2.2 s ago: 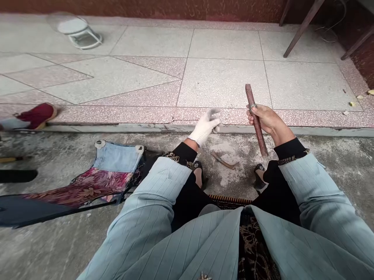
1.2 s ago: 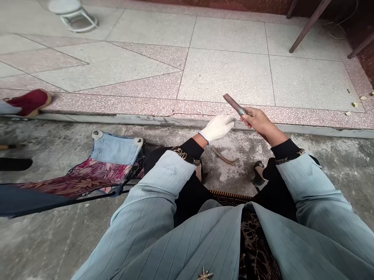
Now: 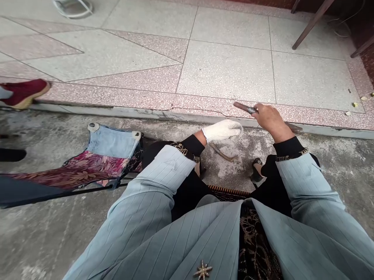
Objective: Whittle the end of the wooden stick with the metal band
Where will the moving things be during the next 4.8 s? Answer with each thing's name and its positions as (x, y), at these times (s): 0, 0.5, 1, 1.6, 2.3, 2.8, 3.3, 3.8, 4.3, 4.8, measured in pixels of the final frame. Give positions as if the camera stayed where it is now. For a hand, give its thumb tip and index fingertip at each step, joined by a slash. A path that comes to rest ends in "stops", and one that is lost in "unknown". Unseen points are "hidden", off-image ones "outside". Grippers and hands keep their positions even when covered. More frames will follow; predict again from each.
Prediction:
wooden stick wrapped with metal wire: (259, 114) (259, 107) (263, 134) (254, 111) (253, 130) (265, 104) (288, 95) (271, 100) (262, 101) (263, 100)
left hand: (240, 132)/(241, 136) (234, 126)/(234, 130) (241, 131)/(238, 134) (242, 131)/(239, 135) (240, 131)/(240, 131) (235, 116)/(238, 118) (223, 111)/(223, 114) (237, 123)/(231, 93) (230, 100)/(236, 101) (237, 112)/(242, 104)
right hand: (252, 117)/(253, 114) (254, 108)/(248, 103) (255, 138)/(252, 138) (250, 113)/(248, 109) (250, 136)/(237, 128) (268, 103)/(259, 103) (292, 87)/(283, 87) (273, 92)/(264, 92) (265, 92)/(256, 92) (268, 90)/(258, 85)

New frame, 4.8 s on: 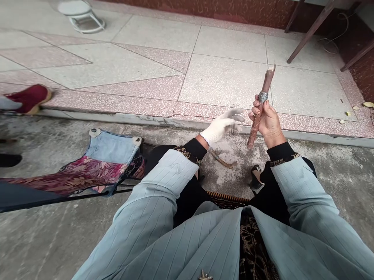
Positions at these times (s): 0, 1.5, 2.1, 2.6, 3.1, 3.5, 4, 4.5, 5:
wooden stick wrapped with metal wire: (261, 107) (283, 106) (257, 113) (255, 114) (242, 124) (248, 119) (247, 117) (247, 118) (252, 122)
left hand: (237, 118)/(241, 112) (199, 115)/(203, 117) (214, 124)/(220, 122) (186, 103)/(192, 111) (233, 123)/(235, 130) (231, 118)/(231, 120) (227, 115)/(228, 116) (223, 114)/(226, 114) (233, 121)/(234, 115)
right hand: (265, 98)/(256, 94) (287, 94)/(279, 97) (258, 110)/(253, 112) (253, 109)/(250, 112) (240, 125)/(237, 124) (247, 114)/(245, 117) (246, 118)/(241, 117) (246, 116)/(241, 117) (253, 117)/(246, 118)

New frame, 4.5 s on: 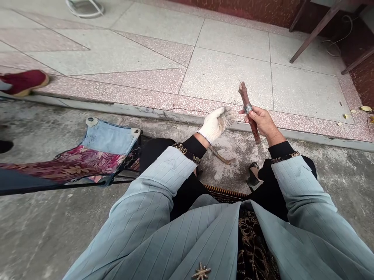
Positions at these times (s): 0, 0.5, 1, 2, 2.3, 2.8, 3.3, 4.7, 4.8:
wooden stick wrapped with metal wire: (250, 113) (254, 117) (252, 120) (245, 116) (247, 113) (251, 115) (252, 120) (250, 114) (248, 114)
left hand: (225, 108)/(229, 108) (235, 116)/(236, 110) (234, 121)/(236, 119) (225, 115)/(219, 119) (228, 114)/(225, 122) (242, 132)/(244, 130) (234, 120)/(239, 117) (238, 121)/(237, 123) (239, 123)/(239, 125)

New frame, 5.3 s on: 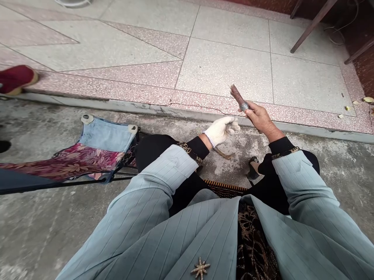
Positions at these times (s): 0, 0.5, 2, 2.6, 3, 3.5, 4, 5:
wooden stick wrapped with metal wire: (247, 110) (252, 109) (250, 110) (268, 131) (255, 125) (255, 113) (253, 117) (258, 139)
left hand: (235, 119)/(236, 120) (224, 110)/(224, 110) (239, 124)/(242, 115) (235, 137)/(232, 139) (238, 128)/(238, 132) (234, 117)/(240, 116) (236, 115)/(237, 121) (240, 129)/(243, 132)
right hand: (244, 110)/(240, 104) (253, 108)/(246, 111) (244, 104)/(242, 109) (247, 141)/(256, 138) (251, 127)/(244, 128) (252, 106)/(251, 111) (249, 106)/(246, 109) (255, 144)/(248, 144)

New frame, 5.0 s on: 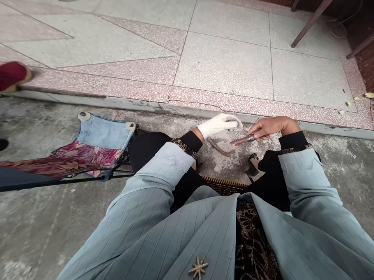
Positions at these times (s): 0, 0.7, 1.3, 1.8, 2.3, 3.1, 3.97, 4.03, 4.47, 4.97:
wooden stick wrapped with metal wire: (257, 135) (260, 103) (249, 101) (252, 105) (254, 103) (263, 109) (269, 107) (269, 107) (271, 106) (277, 103)
left hand: (239, 125)/(241, 128) (231, 122)/(237, 122) (239, 129)/(241, 130) (241, 129)/(241, 132) (244, 130)/(246, 129) (223, 108)/(228, 109) (200, 94)/(213, 80) (202, 97)/(213, 79) (218, 105)/(213, 83) (213, 110)/(214, 115)
right hand: (254, 140)/(247, 141) (263, 98)/(253, 98) (247, 97)/(237, 94) (248, 98)/(245, 94) (254, 91)/(248, 95) (262, 90)/(257, 99) (274, 83)/(264, 93) (275, 84)/(264, 93) (276, 83)/(266, 92) (286, 80)/(276, 88)

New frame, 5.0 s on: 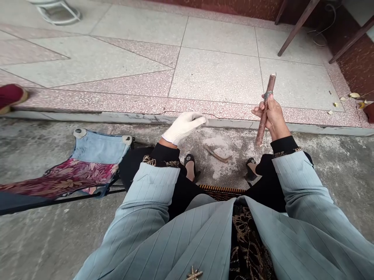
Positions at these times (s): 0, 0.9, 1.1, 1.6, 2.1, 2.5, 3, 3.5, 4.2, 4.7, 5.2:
wooden stick wrapped with metal wire: (265, 110) (244, 112) (243, 108) (247, 111) (245, 138) (253, 107) (255, 134) (251, 113) (250, 128) (251, 113) (248, 134)
left hand: (206, 120)/(207, 125) (231, 120)/(233, 103) (237, 112)/(241, 105) (231, 120)/(230, 122) (234, 130)/(233, 133) (239, 123)/(239, 128) (236, 130)/(236, 134) (240, 124)/(239, 130) (235, 125)/(236, 128) (236, 127)/(237, 130) (232, 126)/(234, 129)
right hand: (270, 89)/(263, 96) (236, 109)/(235, 105) (235, 105)/(234, 103) (240, 106)/(242, 111) (242, 141)/(245, 145) (246, 108)/(246, 112) (247, 141)/(248, 142) (244, 112)/(245, 117) (246, 132)/(241, 134) (245, 112)/(247, 117) (245, 140)/(243, 141)

